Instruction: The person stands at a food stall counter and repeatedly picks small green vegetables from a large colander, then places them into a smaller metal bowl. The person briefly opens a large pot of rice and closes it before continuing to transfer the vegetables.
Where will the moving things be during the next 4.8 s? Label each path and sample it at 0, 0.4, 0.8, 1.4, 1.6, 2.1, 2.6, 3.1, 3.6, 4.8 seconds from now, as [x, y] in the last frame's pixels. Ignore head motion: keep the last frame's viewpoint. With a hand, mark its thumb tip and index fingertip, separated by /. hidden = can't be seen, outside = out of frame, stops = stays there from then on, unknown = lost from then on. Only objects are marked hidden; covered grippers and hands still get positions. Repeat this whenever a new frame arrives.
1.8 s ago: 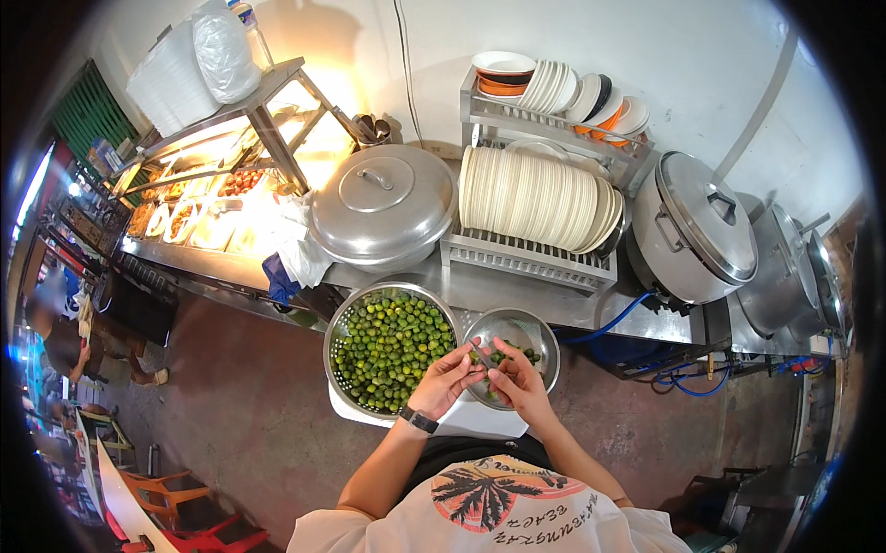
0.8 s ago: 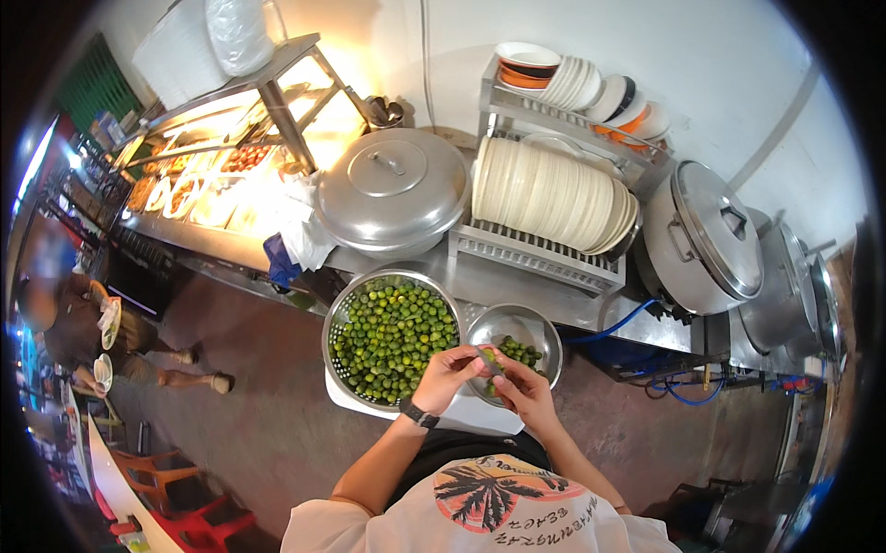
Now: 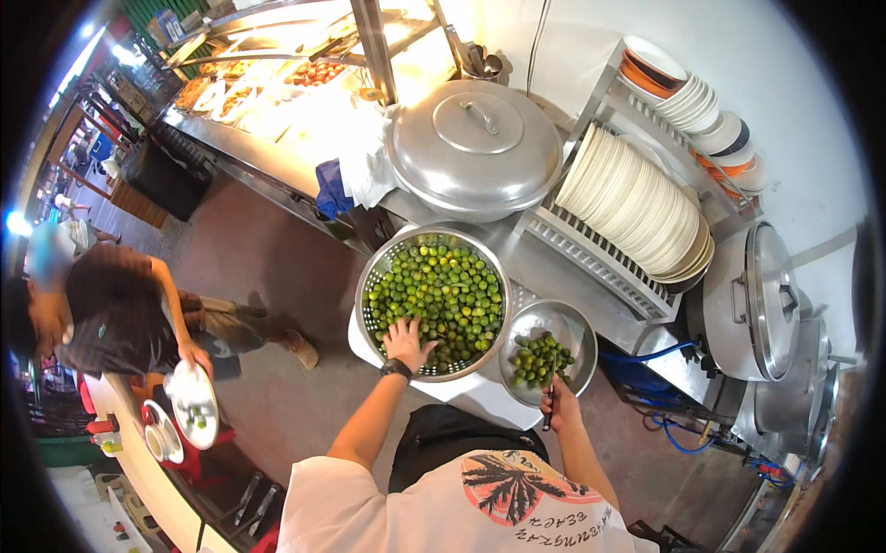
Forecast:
small black-handled knife: [551, 397] [551, 393] [548, 392] [541, 393] [542, 394] [548, 395] [550, 396] [549, 397] [547, 397] [544, 372]
handful of small green citrus fruits: hidden hidden hidden [433, 339] [437, 338] [418, 327] [434, 324] [433, 329] [448, 316] [528, 357]
left hand: [436, 344]/[421, 323] [425, 343]/[408, 320] [426, 345]/[413, 324] [440, 345]/[438, 328] [445, 342]/[440, 330] [408, 307]/[419, 311] [433, 301]/[434, 308] [446, 317]/[431, 318] [452, 304]/[457, 317] [536, 369]/[543, 350]
right hand: [556, 375]/[551, 382] [556, 380]/[553, 383] [553, 380]/[551, 381] [548, 381]/[545, 382] [548, 382]/[545, 383] [554, 383]/[551, 382] [557, 384]/[553, 379] [556, 385]/[553, 381] [552, 383]/[550, 374] [551, 389]/[556, 359]

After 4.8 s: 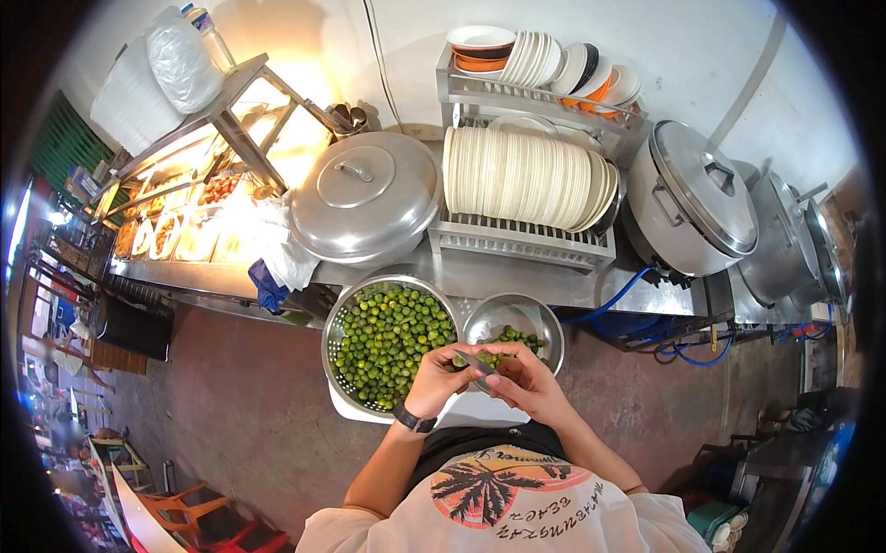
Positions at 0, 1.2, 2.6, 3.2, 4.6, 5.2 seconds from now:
small black-handled knife: [482, 368] [524, 376] [489, 358] [522, 373] [480, 354] [566, 399]
handful of small green citrus fruits: [468, 361] [444, 372] [476, 350] [450, 366] [458, 356] [474, 345]
left hand: [480, 368]/[479, 349] [449, 346]/[457, 336] [475, 356]/[482, 342] [446, 344]/[467, 343] [469, 361]/[469, 355] [484, 328]/[484, 327]
right hand: [494, 380]/[489, 351] [522, 346]/[515, 337] [494, 370]/[490, 344] [521, 348]/[516, 346] [491, 369]/[481, 347] [559, 403]/[560, 399]

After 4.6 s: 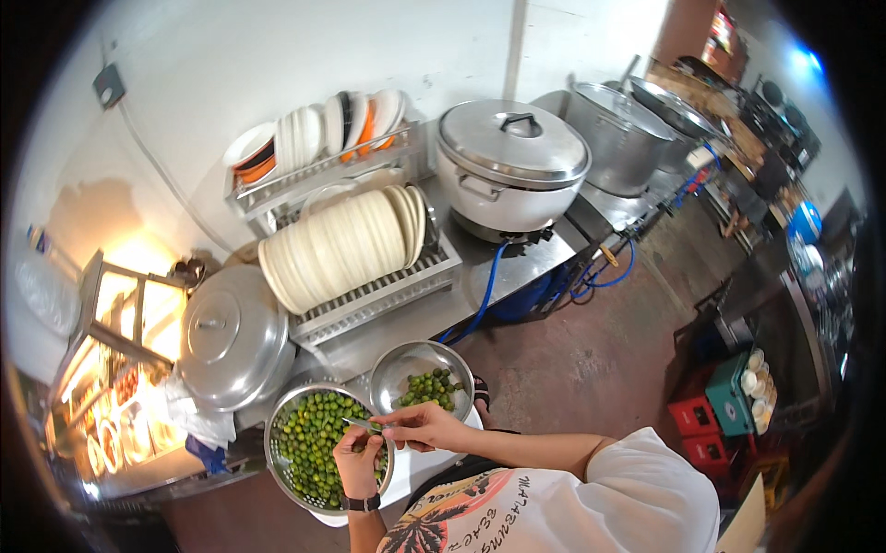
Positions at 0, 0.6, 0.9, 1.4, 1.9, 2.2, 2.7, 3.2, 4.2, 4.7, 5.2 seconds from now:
small black-handled knife: [374, 426] [494, 406] [535, 388] [583, 404] [580, 406] [576, 403] [576, 363] [448, 407] [437, 395] [426, 380] [443, 414]
handful of small green citrus fruits: [364, 435] [387, 411] [461, 426] [560, 313] [562, 352] [559, 397] [546, 372] [434, 399] [429, 405] [426, 416] [426, 408]
left hand: [375, 434]/[373, 429] [384, 394]/[386, 391] [466, 411]/[468, 423] [563, 295]/[562, 297] [560, 337]/[564, 344] [557, 381]/[559, 384] [549, 375]/[540, 363] [436, 411]/[427, 388] [428, 403]/[421, 398] [423, 422]/[423, 405] [434, 422]/[417, 401]
right hand: [389, 434]/[373, 419] [488, 414]/[490, 409] [530, 392]/[528, 396] [585, 402]/[576, 405] [583, 406]/[573, 408] [580, 399]/[569, 402] [571, 360]/[555, 340] [461, 415]/[441, 387] [438, 390]/[424, 391] [438, 383]/[422, 374] [456, 416]/[430, 398]

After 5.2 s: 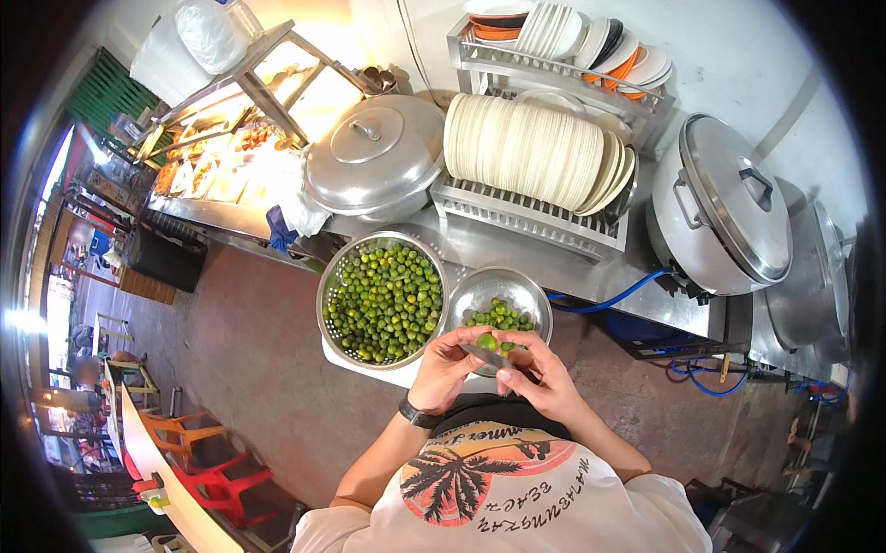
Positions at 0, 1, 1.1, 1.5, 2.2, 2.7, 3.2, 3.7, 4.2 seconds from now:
small black-handled knife: [496, 361] [505, 335] [517, 341] [531, 349] [532, 354] [570, 343] [559, 353] [555, 348] [477, 331]
handful of small green citrus fruits: [487, 343] [490, 323] hidden hidden hidden hidden hidden hidden hidden
handful of small green citrus fruits: hidden hidden hidden hidden hidden hidden [407, 291] [394, 315] [431, 329]
left hand: [482, 360]/[486, 330] [487, 332]/[483, 318] [459, 326]/[446, 311] [437, 326]/[428, 289] [439, 304]/[436, 286] [435, 305]/[435, 288] [412, 295]/[407, 277] [389, 303]/[400, 292] [437, 319]/[448, 306]
right hand: [503, 373]/[499, 338] [505, 330]/[501, 320] [514, 329]/[511, 322] [528, 334]/[531, 332] [526, 338]/[538, 334] [554, 353]/[573, 342] [543, 360]/[569, 331] [545, 356]/[571, 322] [492, 340]/[489, 302]

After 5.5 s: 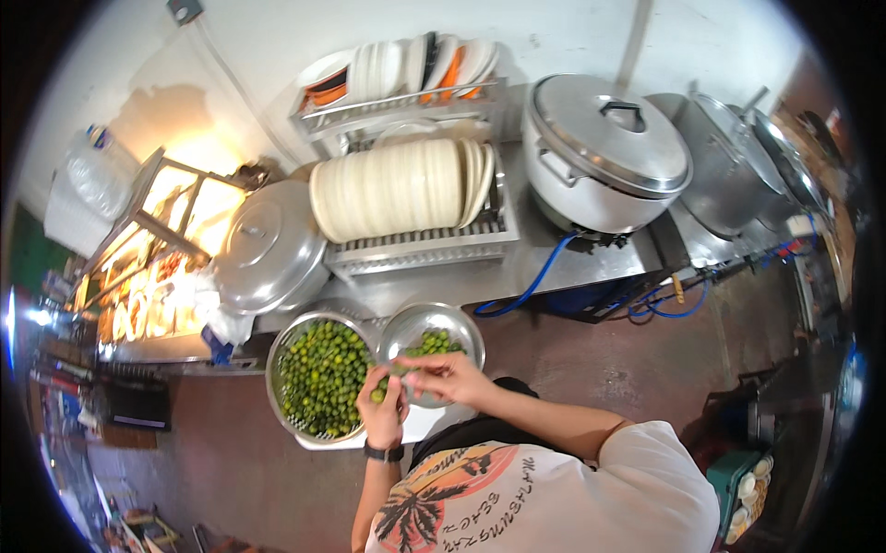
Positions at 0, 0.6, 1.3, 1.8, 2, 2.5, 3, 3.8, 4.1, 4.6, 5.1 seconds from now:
small black-handled knife: [406, 371] [410, 360] [409, 396] [422, 380] [435, 368] [414, 357] [389, 403] [395, 380] [431, 356] [500, 362] [514, 407]
handful of small green citrus fruits: [381, 390] [384, 394] [389, 393] [392, 393] [394, 404] [375, 406] [384, 394] [395, 382] [389, 395] [467, 377] [498, 398]
left hand: [392, 377]/[394, 367] [390, 385]/[391, 374] [411, 396]/[400, 380] [414, 389]/[404, 379] [391, 374]/[398, 373] [348, 382]/[380, 384] [382, 394]/[390, 375] [392, 381]/[396, 371] [388, 375]/[396, 373] [476, 359]/[481, 374] [523, 437]/[516, 451]
right hand: [411, 378]/[399, 357] [418, 371]/[404, 345] [425, 405]/[404, 378] [429, 390]/[413, 371] [429, 362]/[420, 356] [414, 360]/[405, 339] [405, 411]/[387, 378] [416, 393]/[400, 368] [423, 360]/[418, 352] [510, 355]/[500, 346] [524, 406]/[517, 403]

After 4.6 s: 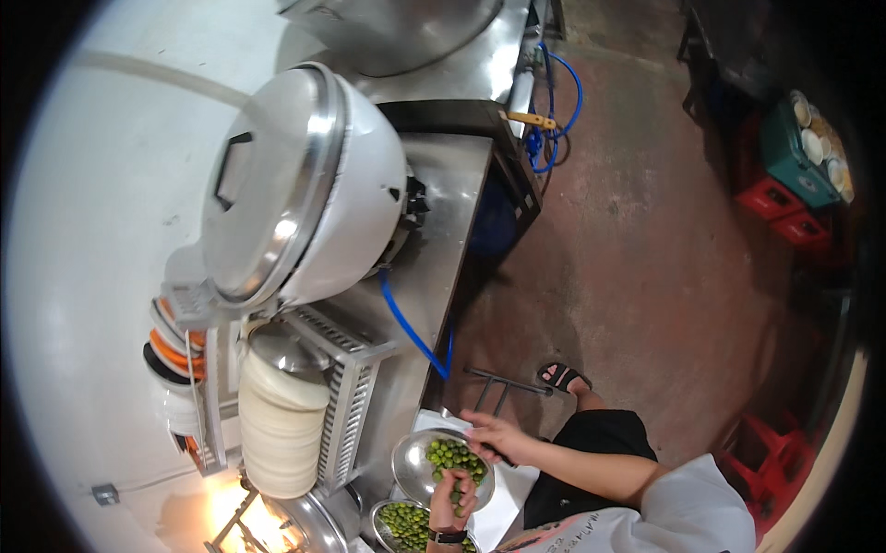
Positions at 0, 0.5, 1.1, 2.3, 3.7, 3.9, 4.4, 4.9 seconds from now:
small black-handled knife: [476, 438] [556, 400] [551, 392] outside [417, 521] [458, 468] outside outside
handful of small green citrus fruits: [455, 496] [495, 485] [545, 466] outside [424, 540] [457, 539] outside outside
left hand: [447, 477]/[466, 477] [563, 468]/[574, 475] [549, 455]/[561, 459] outside [419, 537]/[419, 526] [433, 535]/[434, 521] outside outside
right hand: [471, 433]/[466, 417] [560, 392]/[556, 387] [551, 395]/[549, 381] outside [413, 524]/[412, 514] [441, 473]/[444, 468] outside outside

